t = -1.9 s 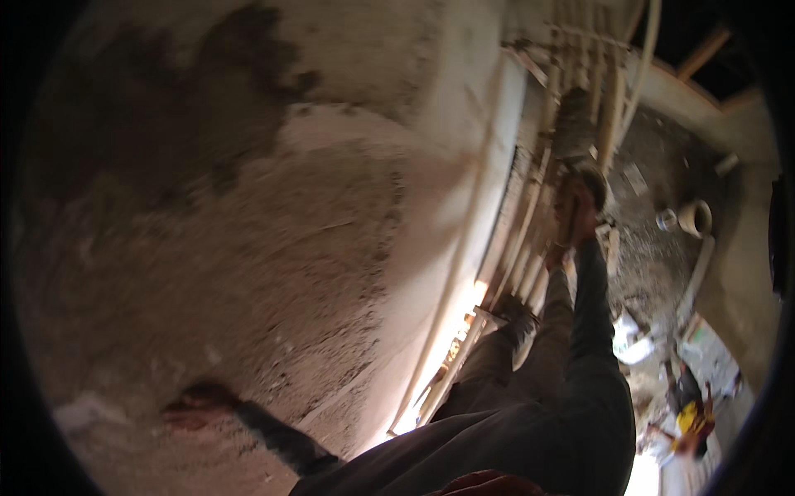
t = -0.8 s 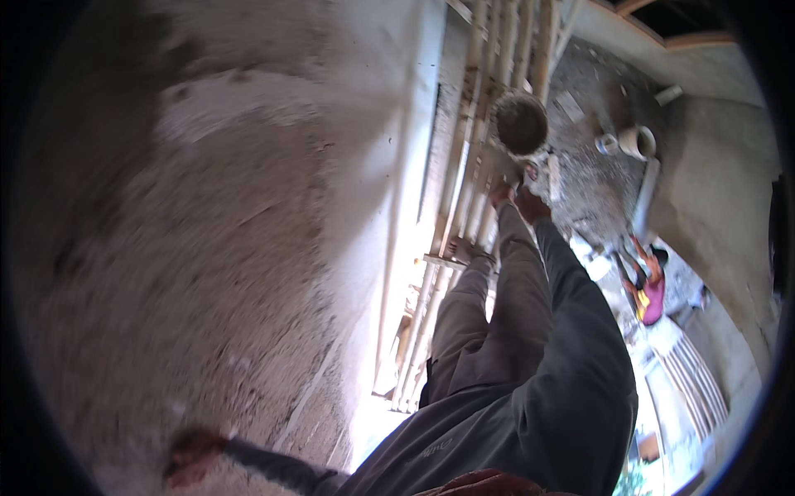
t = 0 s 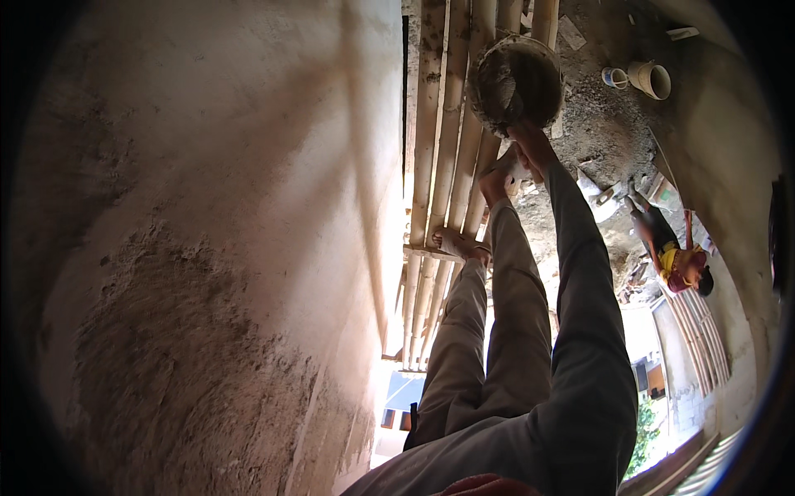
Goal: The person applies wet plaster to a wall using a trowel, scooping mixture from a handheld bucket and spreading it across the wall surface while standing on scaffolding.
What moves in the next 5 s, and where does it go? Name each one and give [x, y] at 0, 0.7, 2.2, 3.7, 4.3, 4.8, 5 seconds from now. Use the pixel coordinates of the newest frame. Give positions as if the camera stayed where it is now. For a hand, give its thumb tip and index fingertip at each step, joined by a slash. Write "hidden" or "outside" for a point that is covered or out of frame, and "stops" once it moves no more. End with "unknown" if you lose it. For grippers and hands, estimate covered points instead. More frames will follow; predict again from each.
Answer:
metal plastering trowel with wooden handle: [502, 99] [506, 130] [617, 142] [488, 368] outside [336, 424] [309, 438]
plaster bucket with wire handle: [515, 86] [515, 86] [515, 86] [396, 394] [351, 455] [343, 423] [304, 441]
left hand: outside outside outside [315, 435]/[302, 411] [356, 437]/[358, 413] [341, 432]/[305, 420] [323, 454]/[289, 438]
right hand: [510, 129]/[516, 138] [523, 259]/[487, 241] [576, 156]/[575, 158] [471, 396]/[469, 373] outside/[394, 480] [367, 434]/[357, 419] [346, 449]/[336, 436]

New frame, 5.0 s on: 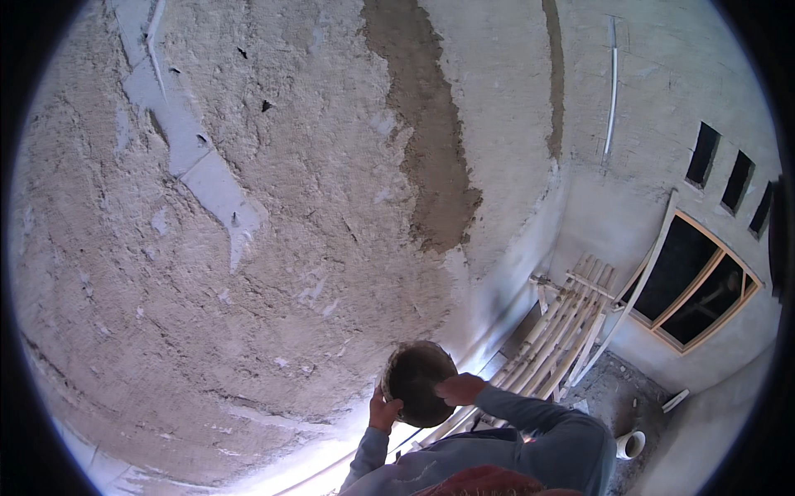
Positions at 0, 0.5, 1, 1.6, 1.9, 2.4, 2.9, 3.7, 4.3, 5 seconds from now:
metal plastering trowel with wooden handle: [425, 384] [425, 386] [426, 373] [604, 188] [538, 123] [379, 392] [407, 390] [622, 93] [375, 381] [394, 333]
plaster bucket with wire handle: [420, 383] [420, 369] [417, 368] [351, 409] [334, 425] [355, 403] [408, 372] [350, 419] [349, 418] [373, 380]
left hand: [400, 404]/[393, 383] [403, 394]/[394, 375] [399, 394]/[392, 378] [345, 437]/[337, 426] [323, 448]/[310, 436] [343, 426]/[331, 410] [386, 396]/[378, 379] [344, 439]/[330, 431] [344, 441]/[327, 430] [369, 412]/[365, 407]
right hand: [448, 394]/[448, 389] [435, 401]/[444, 404] [443, 397]/[450, 402] [533, 213]/[541, 201] [480, 161]/[493, 157] [405, 406]/[406, 400] [420, 399]/[425, 410] [529, 108]/[545, 101] [396, 399]/[395, 386] [419, 349]/[410, 359]

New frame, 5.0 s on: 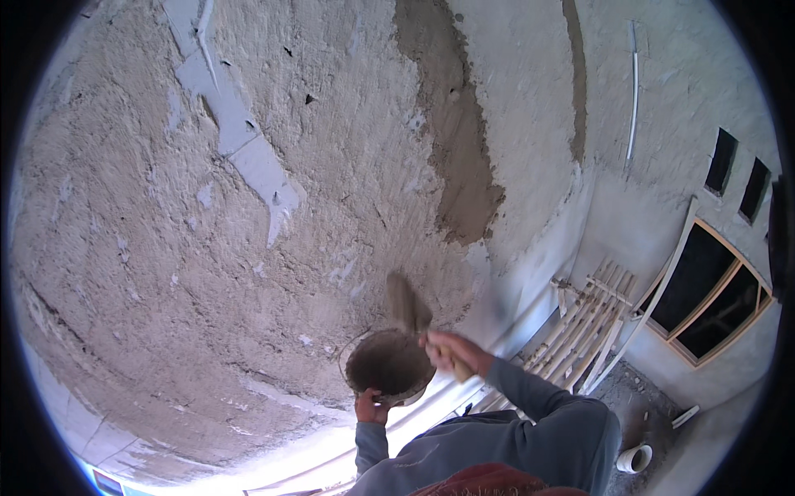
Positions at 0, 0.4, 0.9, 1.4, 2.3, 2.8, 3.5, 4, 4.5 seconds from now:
metal plastering trowel with wooden handle: [412, 315] [617, 29] [362, 230] [418, 372] outside [389, 215] [430, 359] [592, 11] outside
plaster bucket with wire handle: [389, 367] [358, 414] [352, 419] [408, 358] [362, 430] [365, 415] [437, 342] [374, 403] [340, 445]
left hand: [383, 398]/[379, 393] [360, 431]/[345, 424] [349, 446]/[331, 438] [400, 383]/[378, 362] [365, 442]/[354, 438] [361, 437]/[352, 431] [417, 371]/[408, 357] [381, 425]/[364, 421] [352, 469]/[338, 468]
right hand: [435, 331]/[426, 341] [531, 57]/[552, 43] [381, 279]/[378, 255] [431, 388]/[438, 388] outside [391, 252]/[383, 234] [447, 363]/[444, 376] [545, 44]/[551, 32] outside

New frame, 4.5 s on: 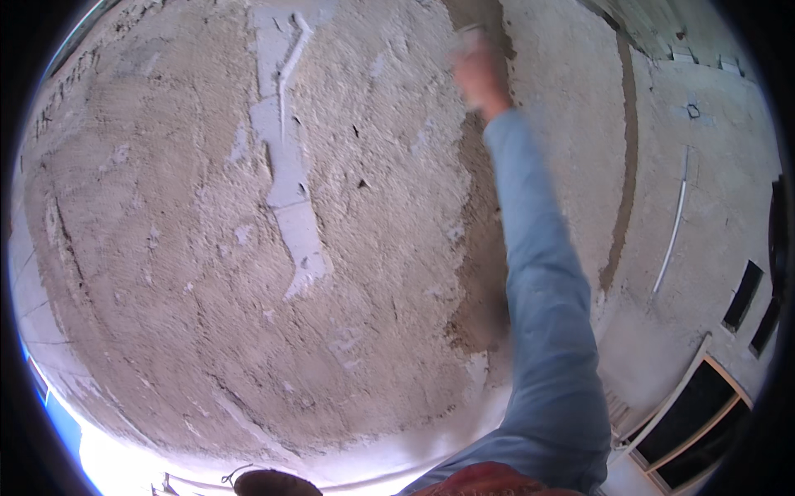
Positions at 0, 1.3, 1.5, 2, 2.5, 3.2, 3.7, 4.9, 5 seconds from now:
metal plastering trowel with wooden handle: [472, 27] [514, 336] [656, 304] [495, 281] [391, 451] [424, 429] [572, 413] [446, 431] [500, 423]
plaster bucket with wire handle: [277, 485] [347, 449] [325, 458] [300, 466] [345, 453] [377, 436] [305, 460] [376, 437] [372, 446]
left hand: outside [321, 468]/[321, 457] [306, 469]/[302, 460] [281, 484]/[277, 472] [320, 469]/[316, 454] [360, 457]/[358, 450] [289, 483]/[284, 468] [348, 451]/[351, 444] [339, 461]/[341, 452]
right hand: [460, 53]/[469, 47] [490, 377]/[489, 366] [574, 300]/[594, 292] [480, 304]/[488, 300] [414, 476]/[416, 468] [433, 450]/[420, 453] [501, 393]/[519, 397] [439, 452]/[430, 450] [475, 442]/[470, 437]

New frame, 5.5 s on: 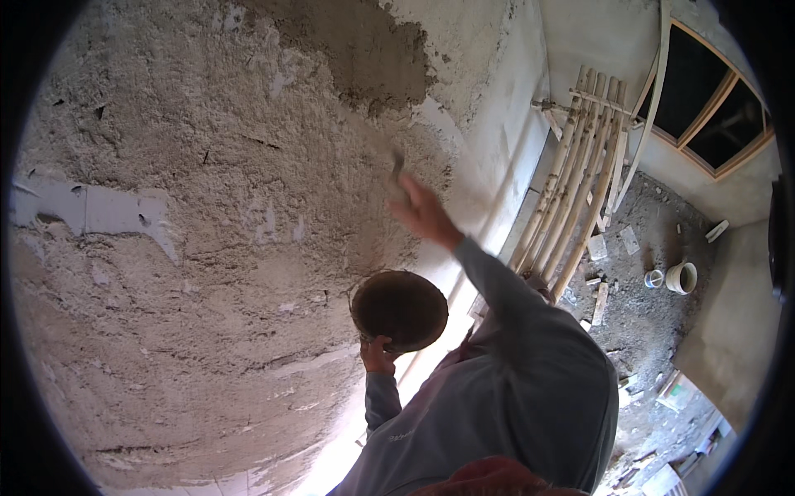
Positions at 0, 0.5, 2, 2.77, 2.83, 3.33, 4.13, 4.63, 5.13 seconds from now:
metal plastering trowel with wooden handle: [393, 154] [445, 241] [356, 215] [440, 246] [445, 254] [360, 190] [179, 19] [428, 242] [459, 234]
plaster bucket with wire handle: [399, 312] [433, 248] [373, 337] [413, 255] [413, 253] [394, 277] [383, 370] [412, 251] [421, 233]
left hand: [387, 345]/[388, 335] [424, 281]/[399, 254] [374, 364]/[359, 356] [417, 285]/[386, 255] [416, 284]/[386, 251] [419, 307]/[401, 307] [389, 388]/[381, 386] [414, 285]/[389, 264] [437, 263]/[412, 235]
right hand: [404, 196]/[410, 171] [474, 254]/[474, 249] [372, 249]/[369, 219] [460, 260]/[463, 245] [462, 273]/[463, 260] [397, 214]/[390, 228] [190, 75]/[185, 41] [458, 260]/[455, 245] [484, 256]/[488, 247]

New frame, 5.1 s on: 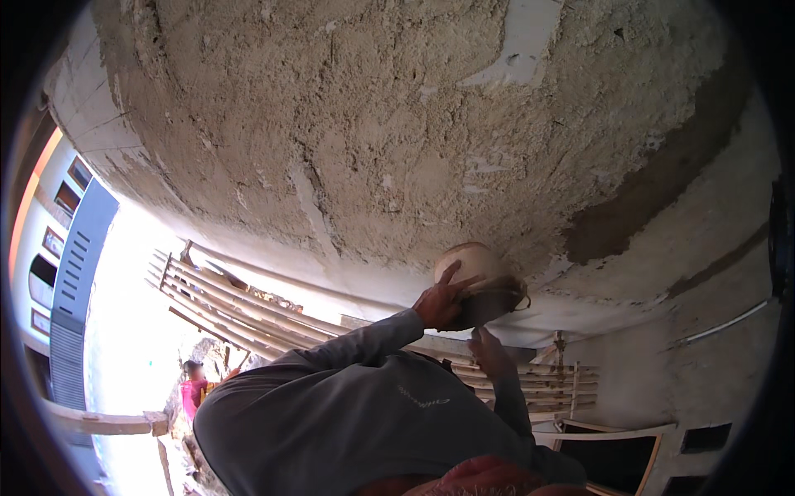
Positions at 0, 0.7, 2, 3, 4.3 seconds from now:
metal plastering trowel with wooden handle: [479, 312] [497, 241] [468, 288] hidden [481, 282]
plaster bucket with wire handle: [478, 285] [438, 247] [482, 281] [316, 264] [471, 278]
left hand: [457, 306]/[474, 278] [400, 269]/[401, 249] [448, 291]/[455, 267] [349, 284]/[342, 267] [429, 288]/[437, 279]
right hand: [470, 340]/[475, 339] [517, 279]/[497, 285] [477, 314]/[459, 315] unknown

